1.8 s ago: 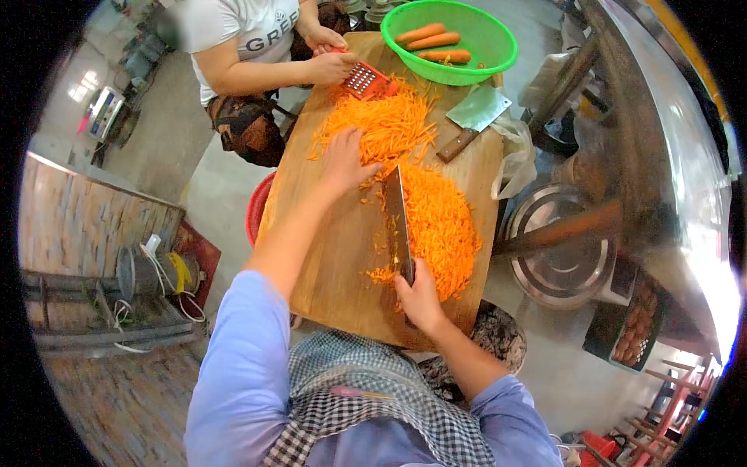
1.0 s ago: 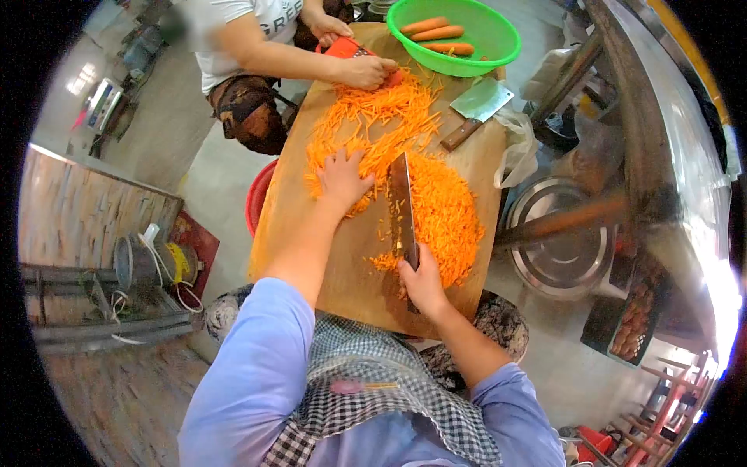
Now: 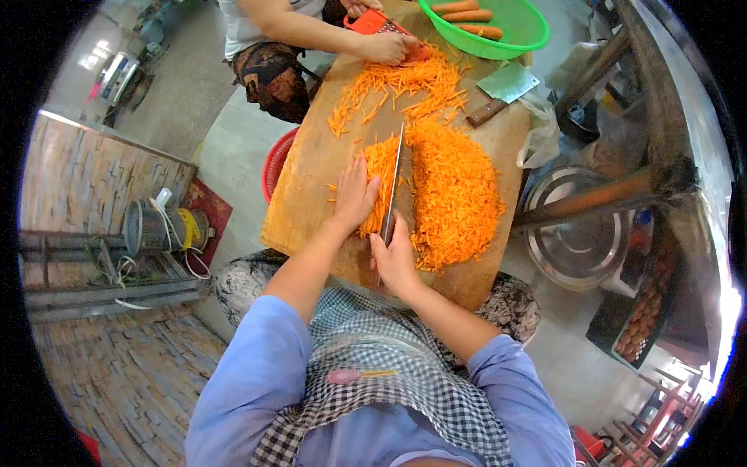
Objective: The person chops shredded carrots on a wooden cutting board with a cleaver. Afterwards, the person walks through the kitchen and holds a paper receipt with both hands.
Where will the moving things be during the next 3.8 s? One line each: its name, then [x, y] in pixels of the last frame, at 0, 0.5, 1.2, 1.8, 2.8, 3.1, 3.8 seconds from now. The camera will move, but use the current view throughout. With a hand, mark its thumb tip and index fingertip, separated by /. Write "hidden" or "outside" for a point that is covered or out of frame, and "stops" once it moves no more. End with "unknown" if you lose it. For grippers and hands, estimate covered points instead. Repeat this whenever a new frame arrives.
cleaver with dark handle: [393, 193] [402, 193] [424, 195] [429, 200] stops
left hand: [376, 179]/[359, 156] [369, 186]/[359, 168] [348, 212]/[345, 194] [312, 214]/[308, 199] [320, 217]/[309, 205] stops
right hand: [375, 235]/[391, 212] [384, 243]/[394, 222] [421, 251]/[423, 237] [431, 280]/[446, 245] unknown

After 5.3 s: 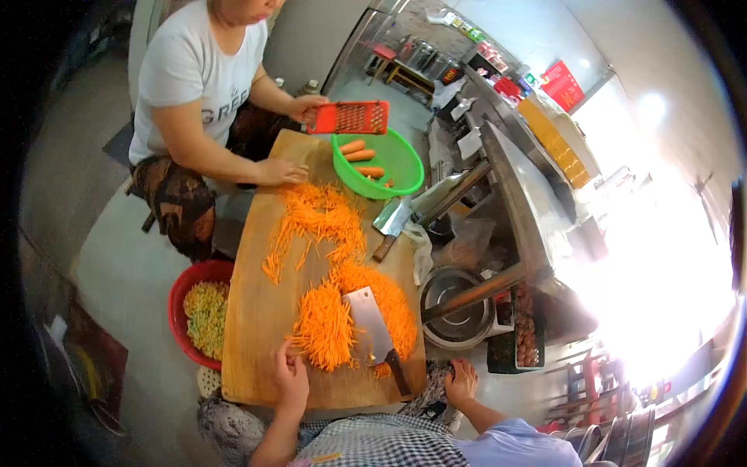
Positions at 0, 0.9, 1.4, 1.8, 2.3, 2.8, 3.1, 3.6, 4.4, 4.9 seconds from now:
left hand: [297, 360]/[289, 342] [284, 385]/[283, 368] [277, 387]/[272, 365] [269, 371]/[261, 357] [280, 370]/[266, 359] [309, 358]/[277, 359] [305, 346]/[274, 350] [450, 284]/[439, 274] [582, 306]/[593, 285] [593, 303]/[593, 283]
right hand: [449, 374]/[454, 362] [453, 380]/[459, 367] [452, 379]/[458, 366] [478, 369]/[491, 350] [538, 284]/[535, 244] [546, 274]/[536, 246] [557, 267]/[546, 244] [551, 265]/[541, 246] [608, 386]/[610, 378] [605, 375]/[604, 367]

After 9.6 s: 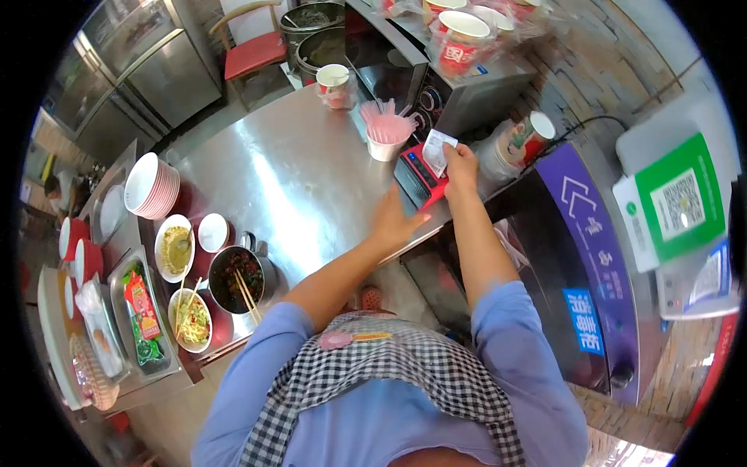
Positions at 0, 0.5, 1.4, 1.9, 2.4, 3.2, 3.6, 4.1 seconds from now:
white paper receipt: [438, 152] [414, 189] [201, 387] outside outside [114, 461] hidden hidden
left hand: [424, 216]/[395, 183] [431, 202]/[414, 176] [175, 390]/[176, 370] outside outside unknown
right hand: [446, 144]/[442, 144] [424, 198]/[422, 194] [218, 389]/[209, 382] outside outside [119, 466]/[122, 466] stops

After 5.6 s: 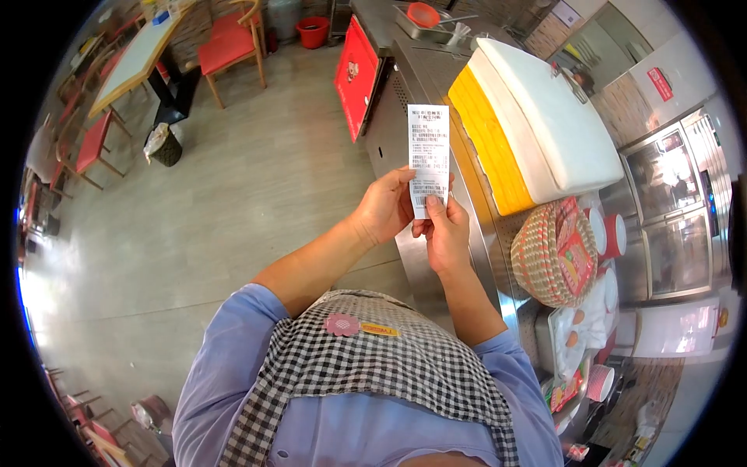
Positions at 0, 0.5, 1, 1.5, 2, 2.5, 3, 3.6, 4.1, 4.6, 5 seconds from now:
white paper receipt: [428, 161] [425, 155] [423, 148] [424, 147] [425, 148] [427, 149] [424, 148] [421, 147] [418, 148] stops
left hand: [408, 168]/[443, 171] [404, 163]/[437, 164] [405, 158]/[436, 158] [405, 156]/[436, 156] [405, 155]/[437, 158] [408, 156]/[439, 158] [407, 157]/[438, 160] [403, 155]/[436, 156] [399, 156]/[431, 157] [399, 182]/[423, 159] [399, 183]/[424, 160]
right hand: [433, 195]/[421, 199] [429, 189]/[418, 193] [427, 182]/[417, 186] [427, 180]/[417, 184] [428, 180]/[417, 184] [430, 181]/[420, 185] [430, 181]/[418, 184] [425, 185]/[417, 185] [417, 199]/[409, 189] [410, 201]/[403, 190] [408, 200]/[401, 188]

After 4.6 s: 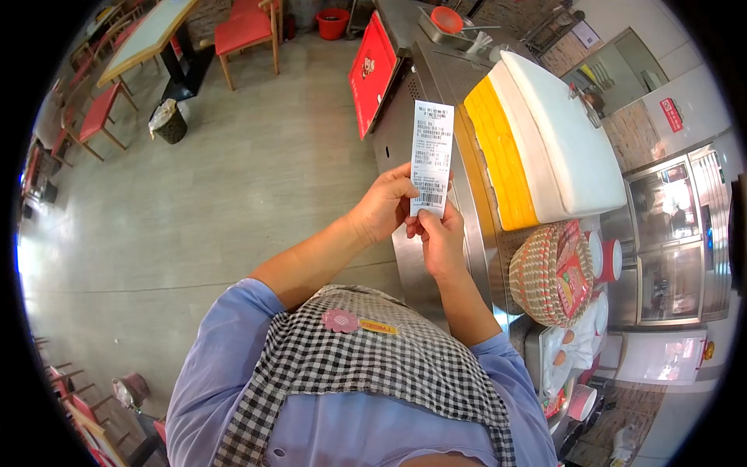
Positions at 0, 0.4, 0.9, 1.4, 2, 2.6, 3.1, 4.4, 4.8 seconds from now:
left hand: [415, 191]/[441, 170] [415, 192]/[442, 172] [418, 179]/[446, 171] [414, 164]/[447, 172] [416, 165]/[447, 171] [416, 167]/[444, 171] [417, 168]/[444, 170] [410, 168]/[437, 173] [401, 165]/[431, 171]

